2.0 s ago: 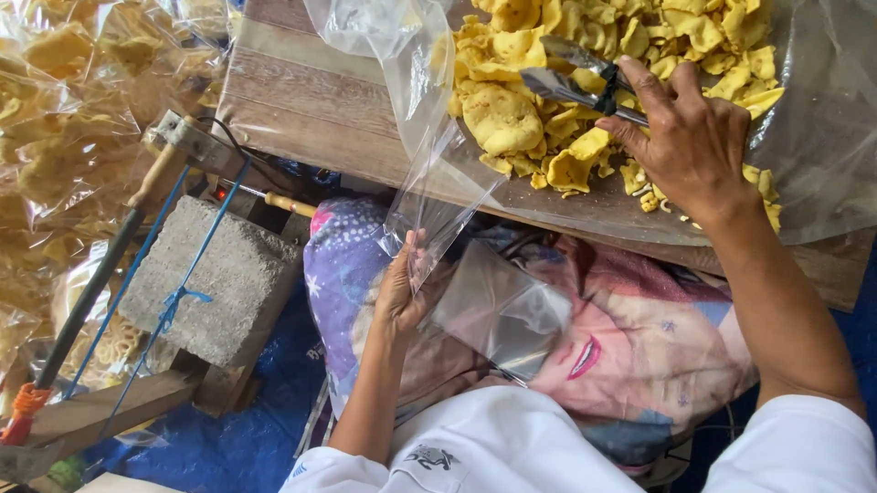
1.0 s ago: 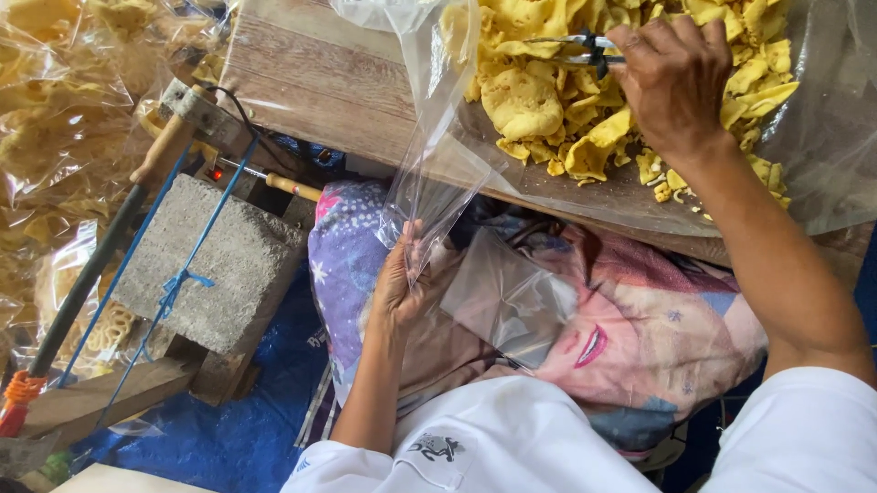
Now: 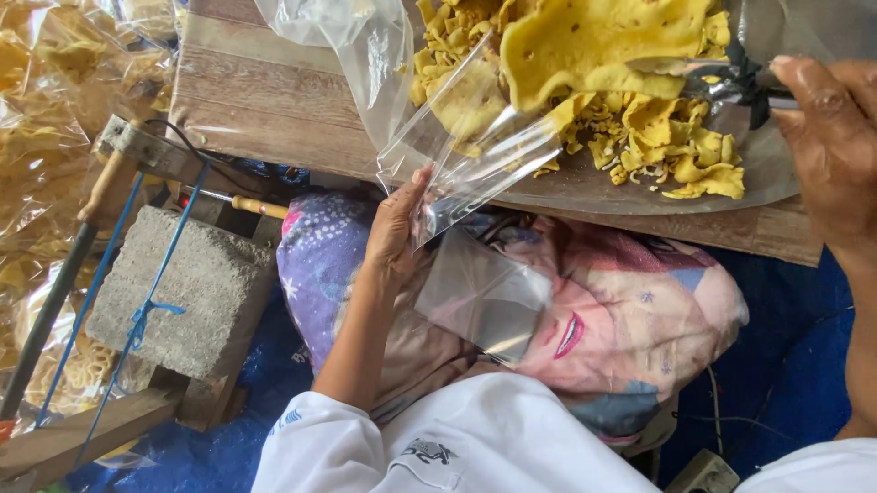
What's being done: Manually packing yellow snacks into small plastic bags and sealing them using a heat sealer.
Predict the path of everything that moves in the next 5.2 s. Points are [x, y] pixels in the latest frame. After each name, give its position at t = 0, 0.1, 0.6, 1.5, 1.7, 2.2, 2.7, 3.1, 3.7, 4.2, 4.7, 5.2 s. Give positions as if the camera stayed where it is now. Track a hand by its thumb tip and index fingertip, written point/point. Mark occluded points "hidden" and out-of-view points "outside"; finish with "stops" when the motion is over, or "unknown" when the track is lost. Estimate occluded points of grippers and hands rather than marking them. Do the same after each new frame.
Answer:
metal tongs with black tie: [733, 82] [737, 101] [610, 222] [622, 55] [669, 31] [630, 24] [636, 16] [626, 39] [705, 43] [717, 69] [697, 65] [680, 85]
small clear plastic bag: [466, 148] [478, 152] [499, 257] [460, 229] [462, 230] [463, 224] [464, 219] [467, 217] [480, 222] [517, 136] [512, 155] [487, 150]
large flat yellow cracker: [596, 48] [596, 76] [488, 250] [449, 226] [451, 227] [453, 224] [455, 220] [457, 217] [470, 224] [505, 148] [501, 167] [479, 161]
left hand: [419, 179]/[434, 171] [425, 179]/[437, 170] [413, 193]/[471, 240] [427, 208]/[454, 207] [430, 208]/[456, 208] [430, 204]/[457, 208] [439, 215]/[459, 204] [447, 222]/[460, 203] [462, 226]/[472, 207] [495, 150]/[502, 130] [503, 184]/[502, 146] [482, 178]/[472, 131]
right hand: [782, 96]/[783, 65] [795, 117]/[783, 90] [667, 197]/[614, 198] [642, 78]/[653, 39] [683, 55]/[697, 16] [649, 41]/[649, 9] [652, 19]/outside [659, 22]/[662, 28] [710, 68]/[749, 41] [721, 90]/[760, 60] [713, 80]/[744, 70] [701, 91]/[726, 70]

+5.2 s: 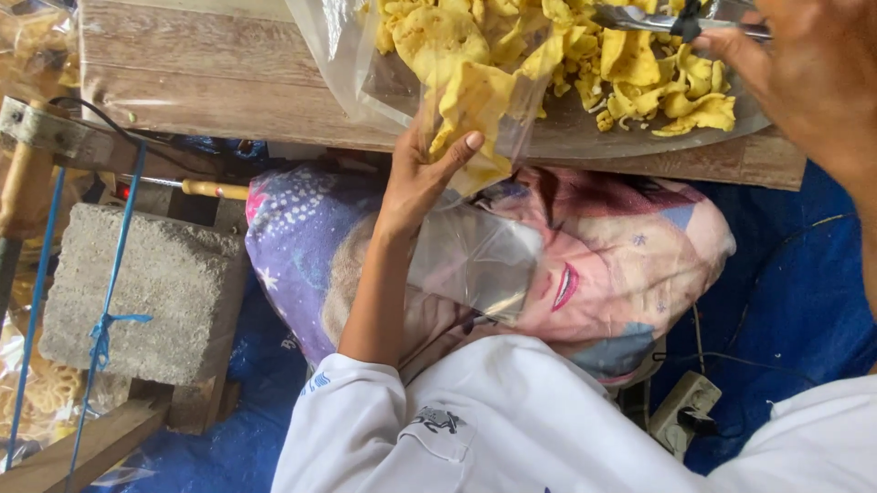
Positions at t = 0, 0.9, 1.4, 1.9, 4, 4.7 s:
metal tongs with black tie: [682, 23] outside [623, 101] [659, 24] hidden [613, 94]
small clear plastic bag: [482, 110] [491, 143] [502, 141] [490, 139] [490, 136] [501, 149]
large flat yellow cracker: [474, 123] [475, 155] [490, 150] [477, 149] [478, 146] [488, 157]
left hand: [480, 142]/[462, 90] [480, 181]/[470, 119] [494, 191]/[482, 126] [488, 183]/[464, 110] [486, 168]/[472, 116] [498, 201]/[474, 130]
right hand: [705, 29]/[734, 3] [706, 7]/outside [673, 109]/[683, 67] [675, 41]/[708, 5] [744, 2]/[736, 5] [671, 106]/[666, 45]

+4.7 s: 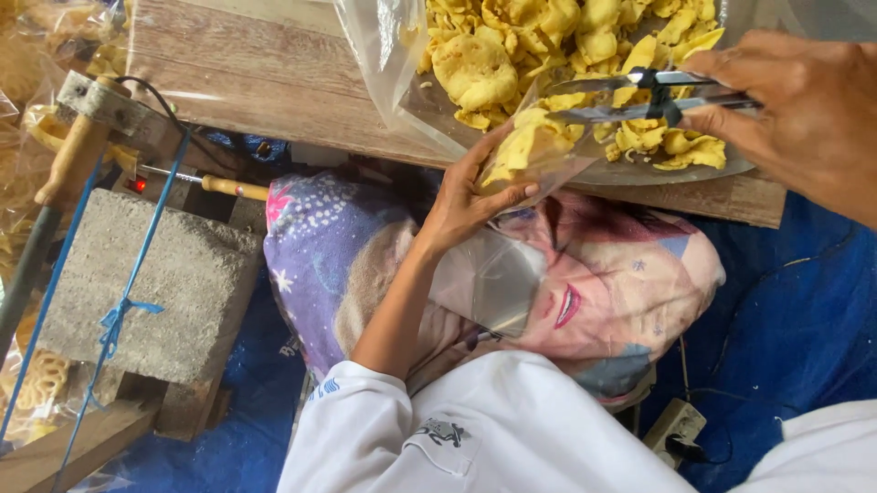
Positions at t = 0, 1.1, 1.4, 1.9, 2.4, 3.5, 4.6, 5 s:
metal tongs with black tie: [655, 96] [596, 22] stops
small clear plastic bag: [537, 144] [422, 165] [364, 212] [198, 259] [78, 363] [78, 355] [549, 231] [633, 214]
large flat yellow cracker: [523, 151] [410, 177] [349, 224] [196, 272] [80, 370] [77, 362] [545, 231] [626, 213]
left hand: [530, 194]/[512, 125] [334, 135]/[347, 135] [201, 184]/[225, 181] [98, 308]/[49, 291] outside outside [460, 240]/[462, 238] [590, 266]/[560, 146]
right hand: [703, 112]/[703, 57] [467, 75]/[470, 82] [401, 98]/[412, 112] [232, 174]/[202, 148] [31, 265]/[53, 252] [23, 255]/[32, 247] [603, 188]/[610, 184] [765, 189]/[742, 191]

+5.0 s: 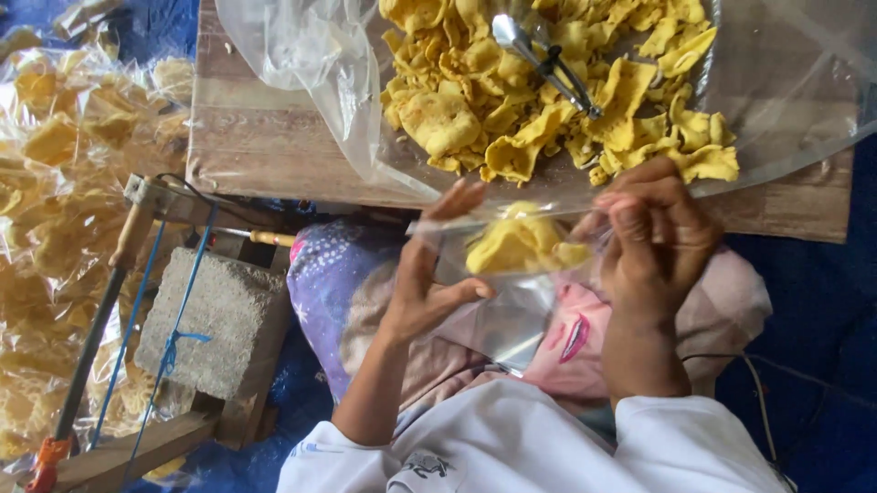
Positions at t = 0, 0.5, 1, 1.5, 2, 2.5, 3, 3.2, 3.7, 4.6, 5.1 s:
metal tongs with black tie: [547, 63] [547, 63] [547, 63] [547, 63] [547, 63] [547, 63] [547, 63] [547, 63] [571, 71] [611, 121] [606, 124]
small clear plastic bag: [521, 242] [539, 272] [444, 234] [351, 293] hidden hidden hidden hidden hidden hidden hidden
small clear plastic bag: hidden hidden hidden hidden hidden [499, 303] [585, 223] [590, 208] [491, 159] [486, 191] [511, 206]
large flat yellow cracker: [514, 242] [530, 275] [439, 232] [349, 300] hidden hidden hidden hidden hidden hidden hidden
small curled yellow cracker: hidden hidden hidden hidden hidden hidden hidden hidden hidden [542, 140] [527, 166]
left hand: [495, 293]/[464, 192] [525, 322]/[502, 265] [419, 268]/[406, 222] [557, 367]/[560, 340] [554, 382]/[564, 362] [543, 342]/[549, 343] [541, 260]/[543, 252] [527, 242]/[534, 237] [449, 190]/[459, 192] [455, 220]/[467, 215] [467, 221]/[482, 216]
right hand: [624, 207]/[618, 212] [576, 327]/[584, 227] [473, 270]/[470, 211] [337, 277]/[347, 266] [282, 329]/[177, 281] [508, 299]/[490, 266] [630, 210]/[626, 206] [653, 189]/[652, 185] [574, 92]/[593, 53] [649, 113]/[646, 98] [671, 96]/[640, 85]

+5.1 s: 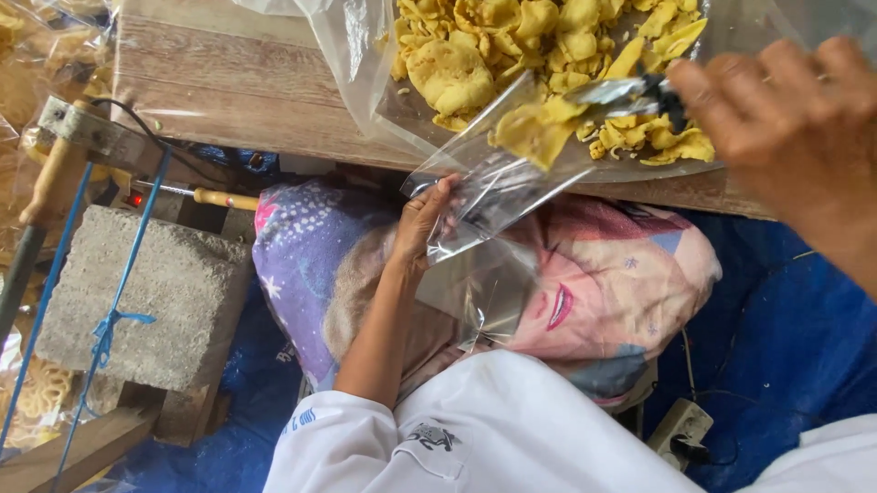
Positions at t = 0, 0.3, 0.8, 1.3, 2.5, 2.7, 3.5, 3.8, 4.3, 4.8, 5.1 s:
metal tongs with black tie: [648, 96] [588, 142] [645, 47] [681, 3] [633, 8] outside [654, 43] [583, 106] [579, 136] [618, 4] outside
small clear plastic bag: [493, 171] [495, 187] [459, 139] [476, 152] [449, 147] [453, 146] [471, 157] [478, 162] [505, 210] [500, 201] [474, 169]
small curled yellow cracker: [537, 131] [467, 194] [434, 168] [450, 170] [435, 182] [439, 180] [456, 188] [463, 188] [490, 244] [496, 238] [488, 203]
left hand: [445, 185]/[458, 180] [440, 208]/[469, 174] [413, 180]/[437, 163] [432, 184]/[448, 158] [412, 188]/[431, 162] [416, 188]/[434, 164] [438, 198]/[440, 168] [449, 202]/[447, 168] [379, 222]/[478, 209] [471, 260]/[481, 185] [471, 237]/[472, 176]
right hand: [714, 74]/[687, 56] [668, 121]/[631, 89] [684, 43]/[674, 15] [708, 5]/[712, 6] [669, 20]/outside [637, 5]/outside [698, 33]/[680, 0] [638, 85]/[604, 57] [629, 122]/[586, 101] [638, 35]/outside [567, 1]/[579, 2]

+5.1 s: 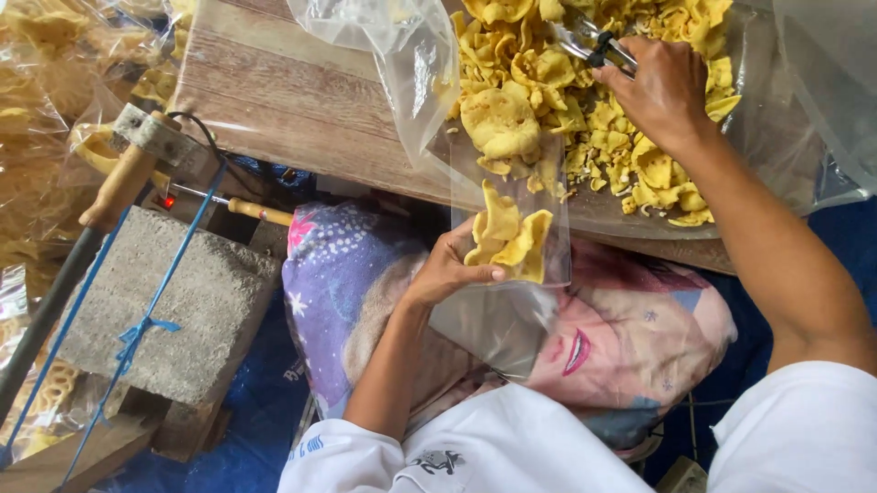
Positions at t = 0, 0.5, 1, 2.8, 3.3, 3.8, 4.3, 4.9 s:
metal tongs with black tie: [599, 48] [642, 55] [670, 181] [833, 30] [847, 64] [766, 42] [733, 73] [674, 127]
small clear plastic bag: [510, 212] [498, 200] [557, 201] [663, 115] [670, 99] [629, 86] [632, 96] [427, 229]
small curled yellow cracker: [521, 246] [512, 230] [549, 223] hidden hidden hidden hidden hidden
left hand: [503, 278]/[505, 219] [502, 260]/[495, 214] [528, 261]/[528, 196] [625, 183]/[621, 110] [637, 170]/[637, 98] [610, 155]/[592, 97] [604, 172]/[582, 100] [305, 214]/[324, 212]
right hand: [606, 65]/[616, 67] [655, 74]/[672, 46] [718, 200]/[702, 153] [864, 41]/outside outside [780, 57]/[815, 15] [731, 55]/[703, 64] [479, 109]/[474, 133]

